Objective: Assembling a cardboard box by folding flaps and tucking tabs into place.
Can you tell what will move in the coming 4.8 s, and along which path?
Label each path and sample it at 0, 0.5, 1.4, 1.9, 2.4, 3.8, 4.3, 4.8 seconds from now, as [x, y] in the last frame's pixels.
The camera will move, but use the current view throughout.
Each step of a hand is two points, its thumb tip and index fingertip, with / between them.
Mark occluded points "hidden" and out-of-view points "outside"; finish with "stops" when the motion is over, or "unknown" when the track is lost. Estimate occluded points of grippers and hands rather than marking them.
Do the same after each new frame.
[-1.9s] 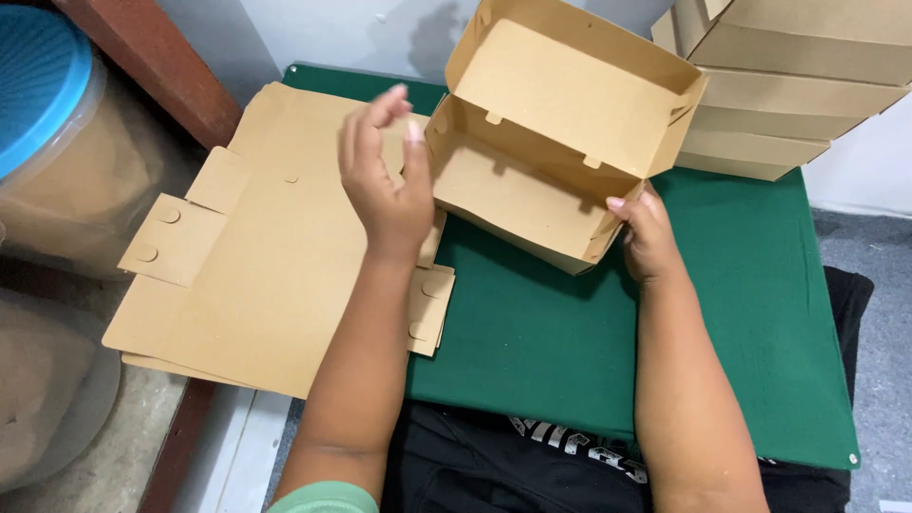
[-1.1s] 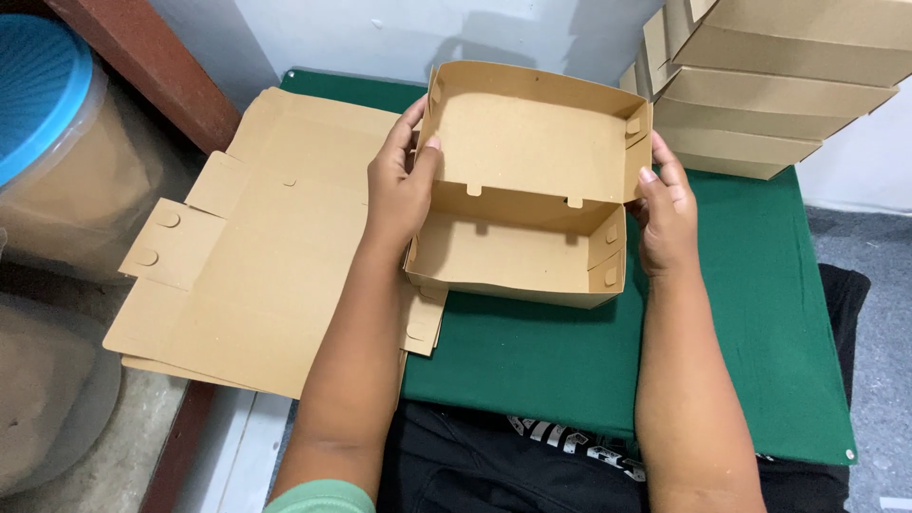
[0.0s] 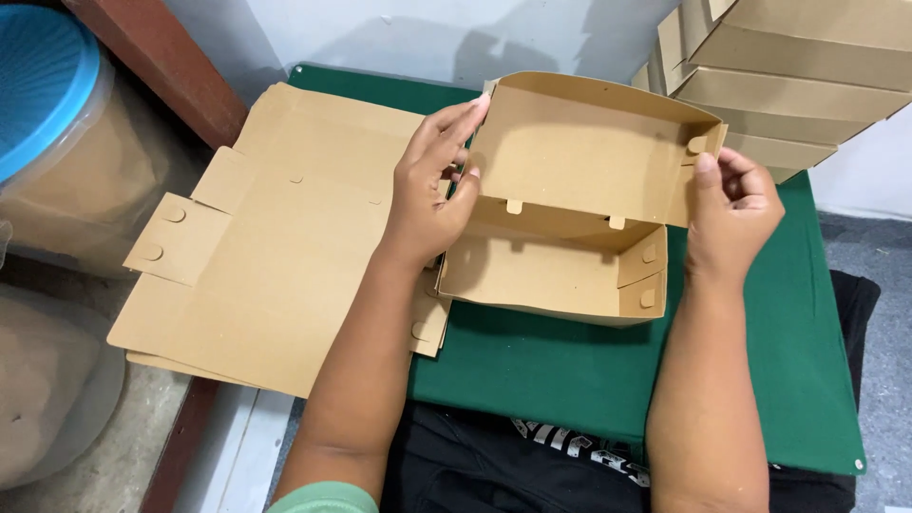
brown cardboard box with hinged lid: [574, 202] [584, 207] [577, 208] [562, 202] [572, 191] [566, 163] [560, 162] [536, 185]
left hand: [464, 169]/[485, 109] [471, 182]/[504, 121] [471, 166]/[484, 110] [441, 140]/[444, 108] [493, 184]/[460, 99] [440, 131]/[459, 108] [427, 126]/[433, 98] [428, 139]/[439, 127]
right hand: [706, 158]/[716, 151] [716, 152]/[720, 155] [709, 157]/[699, 132] [646, 184]/[696, 115] [616, 199]/[691, 125] [683, 172]/[676, 173] [675, 162]/[667, 153] [635, 168]/[637, 154]

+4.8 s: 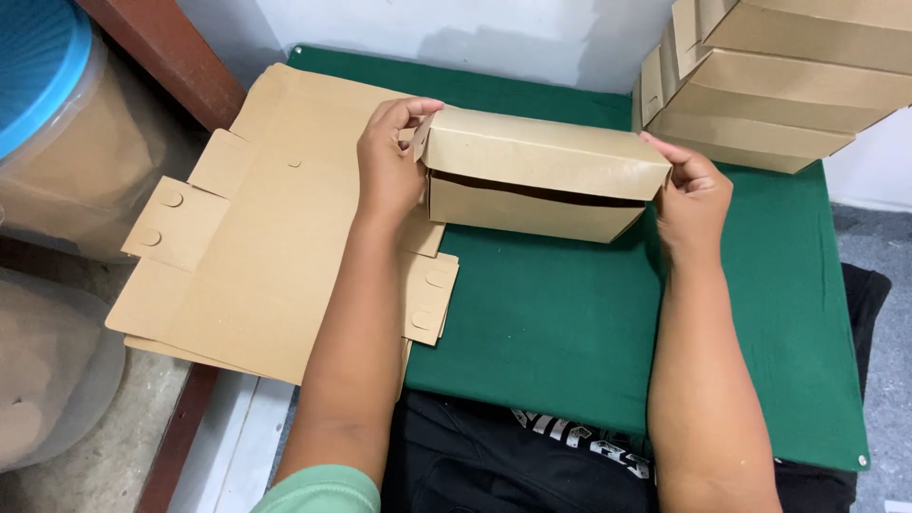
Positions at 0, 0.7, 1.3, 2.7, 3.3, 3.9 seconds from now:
brown cardboard box with hinged lid: [542, 171] [549, 173] [545, 150] [531, 148] [532, 145] [547, 150]
left hand: [430, 121]/[441, 109] [412, 165]/[433, 106] [448, 171]/[426, 79] [434, 138]/[420, 119] [483, 171]/[461, 99] [469, 124]/[444, 75]
right hand: [645, 154]/[646, 139] [650, 223]/[658, 137] [626, 215]/[648, 134] [640, 173]/[632, 149] [582, 197]/[604, 141] [604, 222]/[653, 120]

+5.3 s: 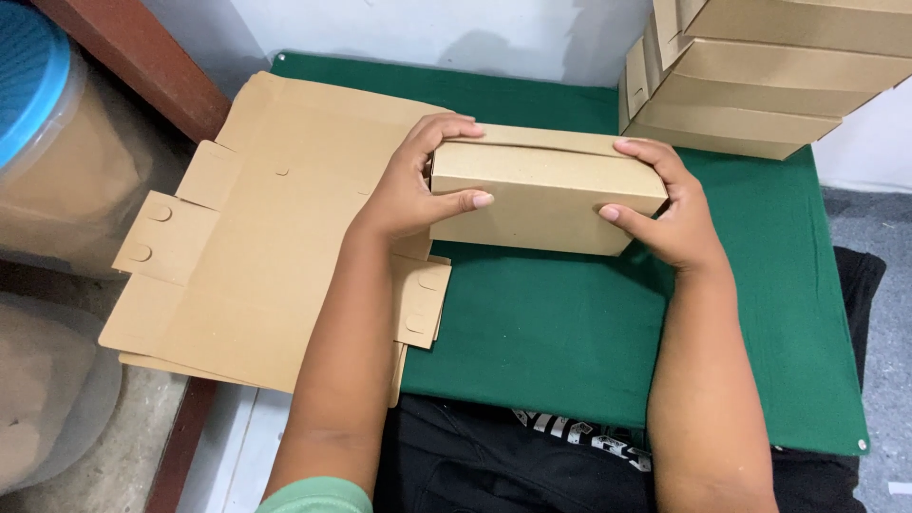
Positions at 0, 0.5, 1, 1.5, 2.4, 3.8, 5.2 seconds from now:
brown cardboard box with hinged lid: [546, 185] [549, 181] [550, 172] [548, 171] [559, 151] [543, 149] [491, 82]
left hand: [490, 200]/[479, 131] [492, 193]/[479, 144] [499, 196]/[460, 82] [493, 196]/[473, 112] [494, 182]/[494, 126] [486, 181]/[473, 117] [420, 125]/[393, 92]
right hand: [599, 214]/[619, 150] [603, 209]/[618, 162] [606, 204]/[665, 109] [601, 204]/[636, 134] [661, 156]/[678, 112] [591, 190]/[617, 138] [603, 180]/[614, 143]

